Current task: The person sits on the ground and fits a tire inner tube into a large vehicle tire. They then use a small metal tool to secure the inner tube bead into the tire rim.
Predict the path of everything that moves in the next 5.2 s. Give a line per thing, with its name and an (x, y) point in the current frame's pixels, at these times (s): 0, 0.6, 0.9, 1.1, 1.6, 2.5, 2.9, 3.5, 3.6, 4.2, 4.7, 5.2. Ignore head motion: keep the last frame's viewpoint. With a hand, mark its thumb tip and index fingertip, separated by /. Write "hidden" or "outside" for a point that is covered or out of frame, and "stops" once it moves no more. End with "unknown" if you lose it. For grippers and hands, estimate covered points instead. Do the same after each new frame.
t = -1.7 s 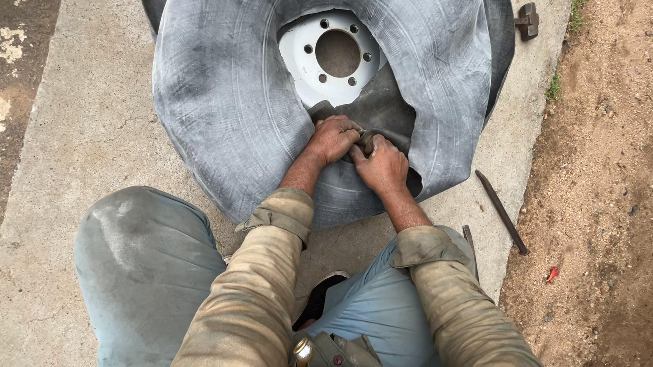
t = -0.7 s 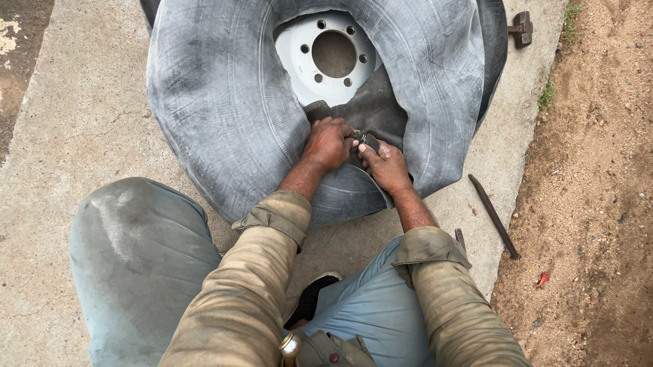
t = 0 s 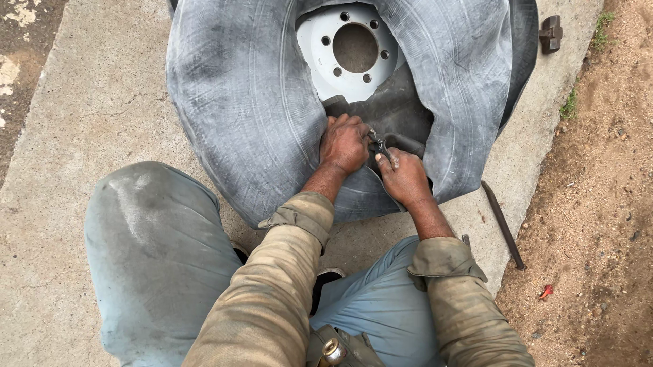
left hand: (369, 139)/(369, 134) (371, 141)/(370, 135) (375, 148)/(369, 133) (373, 148)/(372, 135) (384, 135)/(378, 135) (375, 148)/(374, 134) (376, 141)/(375, 132) (377, 136)/(372, 135) (376, 136)/(370, 136) (377, 137)/(371, 136) stops
right hand: (379, 156)/(387, 162) (382, 155)/(387, 161) (385, 150)/(381, 155) (391, 135)/(383, 150) (387, 145)/(381, 151) (386, 144)/(378, 154) (377, 153)/(376, 155) (378, 146)/(379, 152) (379, 147)/(378, 155) (388, 150)/(387, 158) (378, 146)/(387, 148) (382, 149)/(385, 148)

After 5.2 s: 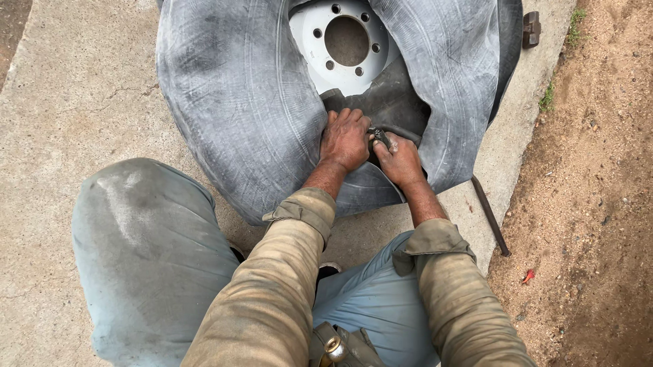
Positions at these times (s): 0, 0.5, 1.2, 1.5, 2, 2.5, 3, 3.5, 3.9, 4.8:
right hand: (377, 144)/(379, 143) (380, 152)/(385, 148) (381, 142)/(375, 146) (384, 136)/(373, 143) (378, 140)/(372, 148) stops

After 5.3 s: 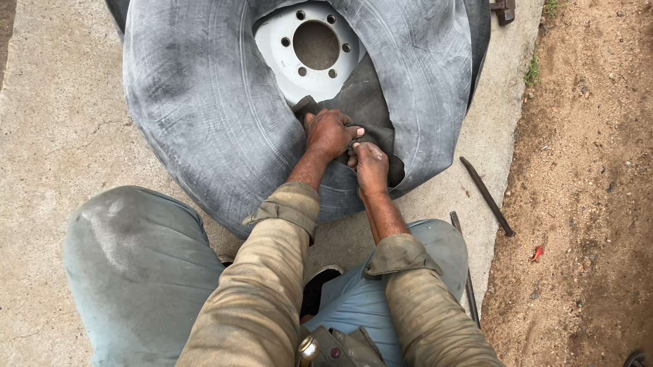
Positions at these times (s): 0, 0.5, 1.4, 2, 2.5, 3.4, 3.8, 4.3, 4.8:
gray rubber inner tube: (288, 105) (285, 106) (289, 106) (287, 104) (289, 105) (288, 99) (284, 99) (283, 85) (290, 94)
round black rubber washer: hidden hidden (356, 136) (364, 140) (364, 140) (382, 141) hidden hidden hidden
left hand: (363, 132)/(349, 128) (361, 129)/(348, 125) (350, 142)/(344, 139) (347, 138)/(346, 111) (350, 139)/(341, 130) (331, 130)/(330, 104) (332, 127)/(331, 110) (338, 133)/(335, 132) (329, 131)/(332, 127)
right hand: (356, 144)/(350, 151) (352, 147)/(348, 154) (363, 132)/(351, 143) (356, 141)/(358, 142) (359, 146)/(360, 150) (379, 149)/(378, 144) (457, 118)/(456, 106) (345, 136)/(339, 139) (345, 135)/(337, 139)

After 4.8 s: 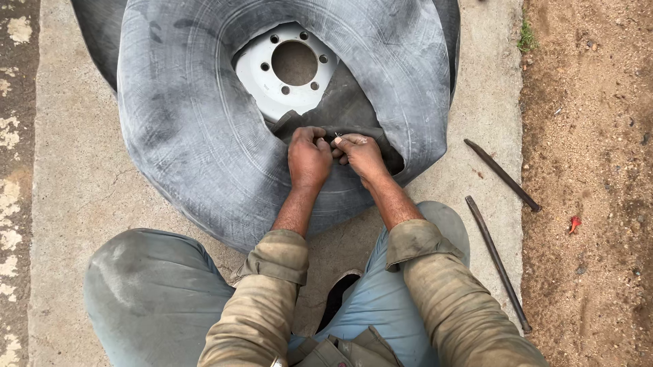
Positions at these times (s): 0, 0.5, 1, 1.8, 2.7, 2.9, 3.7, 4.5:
left hand: (321, 140)/(323, 136) (331, 138)/(335, 133) (328, 137)/(332, 132) (327, 135)/(330, 132) (325, 133)/(328, 130) (325, 133)/(328, 129) (334, 151)/(326, 139) (337, 150)/(333, 143)
right hand: (339, 141)/(333, 146) (341, 139)/(334, 144) (342, 140)/(334, 145) (341, 144)/(338, 150) (347, 155)/(346, 162) (358, 156)/(355, 163) (342, 136)/(346, 124) (345, 130)/(349, 127)

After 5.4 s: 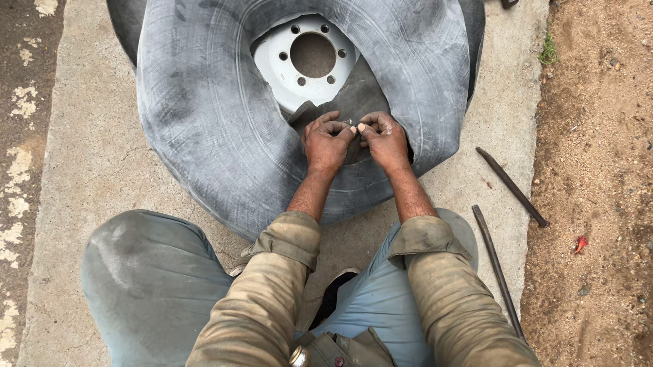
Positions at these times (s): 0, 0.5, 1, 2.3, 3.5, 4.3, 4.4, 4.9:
thin pale wire: (352, 124) (353, 125) (354, 125) (357, 129) (353, 137) stops
left hand: (351, 132)/(349, 132) (347, 136)/(344, 138) (351, 133)/(348, 133) (353, 135)/(346, 135) (350, 140)/(344, 143) (345, 134)/(334, 124) (346, 138)/(336, 127) (338, 135)/(337, 120)

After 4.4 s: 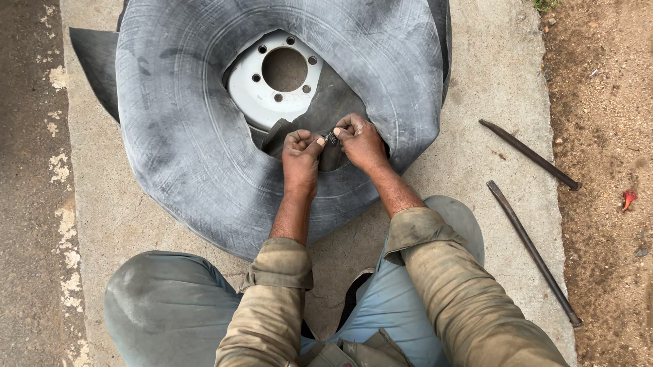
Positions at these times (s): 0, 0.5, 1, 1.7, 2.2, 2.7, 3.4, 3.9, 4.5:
thin pale wire: (330, 138) (327, 135) (325, 133) (333, 130) (334, 130) (331, 134) (321, 127) (328, 131) (329, 136)
left hand: (322, 140)/(311, 132) (313, 139)/(309, 125) (320, 135)/(320, 129) (327, 133)/(329, 131) (326, 131)/(331, 131) (326, 132)/(329, 130) (319, 133)/(320, 123) (320, 139)/(320, 133) (330, 142)/(324, 136)
right hand: (337, 131)/(339, 128) (336, 130)/(335, 121) (330, 134)/(328, 129) (336, 123)/(337, 122) (336, 122)/(337, 121) (332, 134)/(329, 127) (351, 108)/(347, 110) (338, 138)/(341, 123) (336, 130)/(338, 121)

